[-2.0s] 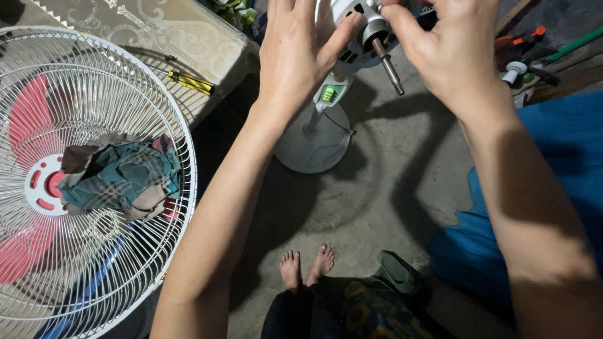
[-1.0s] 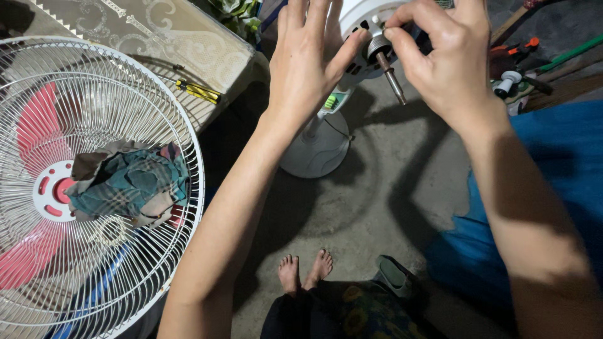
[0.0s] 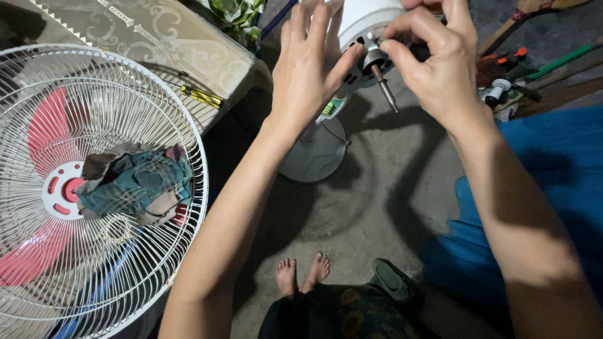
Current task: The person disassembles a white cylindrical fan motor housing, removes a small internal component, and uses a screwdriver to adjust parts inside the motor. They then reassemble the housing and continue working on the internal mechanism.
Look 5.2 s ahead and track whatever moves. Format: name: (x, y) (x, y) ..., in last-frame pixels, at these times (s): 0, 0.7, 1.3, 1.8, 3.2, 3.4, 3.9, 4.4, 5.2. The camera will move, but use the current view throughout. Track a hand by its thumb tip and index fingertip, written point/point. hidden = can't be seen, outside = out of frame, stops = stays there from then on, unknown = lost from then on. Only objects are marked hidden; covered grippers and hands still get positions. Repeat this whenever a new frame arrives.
yellow and black screwdriver: (192, 92) (192, 92) (192, 92) (192, 92) (467, 172) (450, 151) (442, 137) (436, 139) (434, 132)
left hand: (359, 50)/outside (375, 55)/(376, 32) (374, 54)/(378, 36) (376, 46)/(393, 19) (376, 60)/(384, 46) (375, 60)/(383, 45) (375, 63)/(382, 45) (375, 61)/(382, 44) (364, 60)/(382, 40)
right hand: (389, 46)/(395, 39) (393, 49)/(395, 40) (396, 48)/(398, 40) (359, 131)/(358, 126) (463, 188)/(468, 172) (446, 170)/(460, 147) (437, 158)/(450, 132) (429, 159)/(441, 128) (426, 143)/(445, 120)

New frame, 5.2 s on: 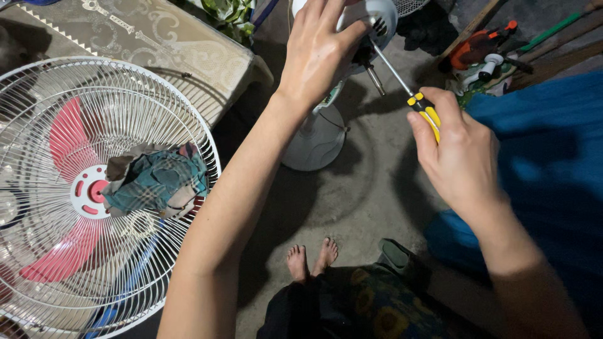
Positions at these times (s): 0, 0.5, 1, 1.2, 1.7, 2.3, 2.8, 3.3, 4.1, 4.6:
right hand: (412, 116)/(427, 92) (411, 111)/(429, 93) (415, 116)/(428, 93) (416, 118)/(430, 94) (413, 109)/(427, 95) (410, 109)/(430, 96) (406, 108)/(427, 99) (407, 109)/(428, 93) (402, 103)/(423, 93) (400, 103)/(423, 97)

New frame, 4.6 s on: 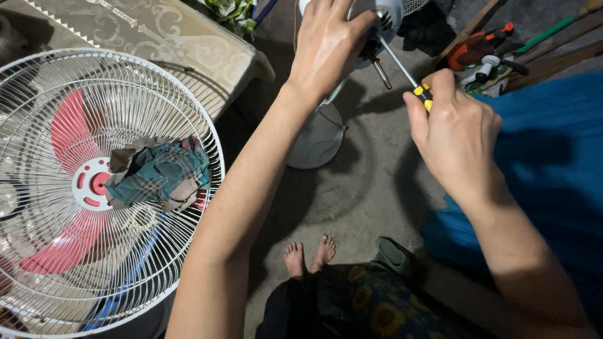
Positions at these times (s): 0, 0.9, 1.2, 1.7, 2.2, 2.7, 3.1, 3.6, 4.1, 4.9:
yellow and black screwdriver: (421, 91) (420, 95) (419, 97) (414, 85) (417, 92) (412, 74) (417, 92) (413, 88) (403, 80) (415, 86)
right hand: (407, 94)/(429, 89) (409, 96)/(420, 88) (407, 102)/(424, 84) (410, 91)/(416, 77) (413, 95)/(415, 80) (416, 98)/(418, 78) (409, 99)/(419, 81) (403, 91)/(412, 76) (407, 86)/(405, 75) (407, 91)/(410, 74)

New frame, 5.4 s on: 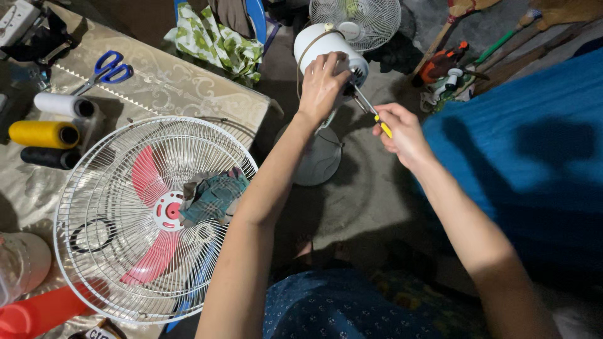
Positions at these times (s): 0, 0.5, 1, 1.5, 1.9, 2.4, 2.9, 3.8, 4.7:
yellow and black screwdriver: (377, 118) (368, 110) (375, 116) (374, 114) (376, 114) (375, 116) (399, 119) (387, 92) (402, 83)
left hand: (338, 83)/(346, 75) (339, 83)/(346, 75) (338, 83)/(346, 74) (336, 81)/(344, 73) (336, 81)/(344, 73) (336, 81)/(345, 73) (345, 91)/(349, 81) (340, 104)/(335, 96) (344, 110)/(338, 105)
right hand: (381, 113)/(374, 109) (373, 120)/(372, 110) (371, 123)/(373, 109) (378, 110)/(371, 106) (373, 121)/(376, 109) (383, 115)/(376, 110) (397, 120)/(392, 115) (366, 105)/(370, 76) (381, 93)/(381, 70)

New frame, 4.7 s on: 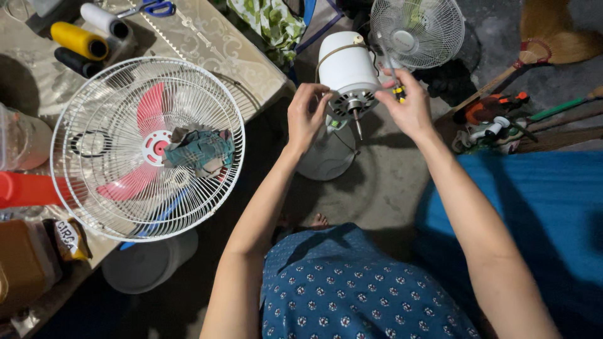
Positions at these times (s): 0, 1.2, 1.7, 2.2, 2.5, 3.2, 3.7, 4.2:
yellow and black screwdriver: (398, 89) (270, 87) (261, 78) stops
left hand: (330, 96)/(326, 88) (225, 128)/(220, 122) (227, 126)/(222, 120) (282, 129)/(282, 119) (313, 132)/(309, 120) (333, 105)/(320, 93) (337, 102)/(321, 94) (342, 105)/(316, 67)
right hand: (378, 94)/(385, 72) (272, 97)/(272, 84) (262, 93)/(258, 74) (295, 127)/(296, 126) (339, 124)/(337, 122) (398, 63)/(395, 67) (393, 62)/(391, 66) (394, 52)/(392, 58)

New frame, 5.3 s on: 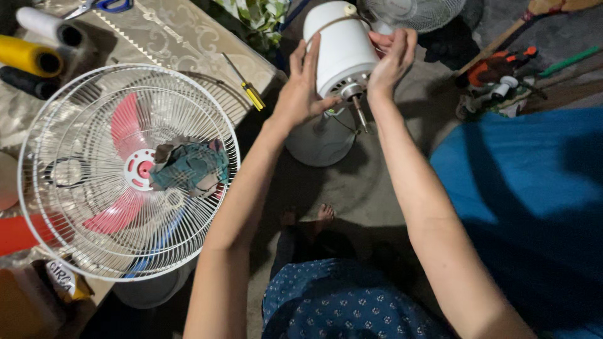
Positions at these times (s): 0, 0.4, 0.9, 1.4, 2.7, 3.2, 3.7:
left hand: (336, 105)/(312, 35) (334, 102)/(310, 34) (336, 92)/(315, 32) (341, 93)/(339, 39) unknown
right hand: (403, 33)/(392, 37) (400, 33)/(390, 35) (410, 30)/(400, 29) (393, 87)/(397, 84) (365, 77)/(368, 71) (366, 69)/(370, 65) (366, 68)/(370, 66)

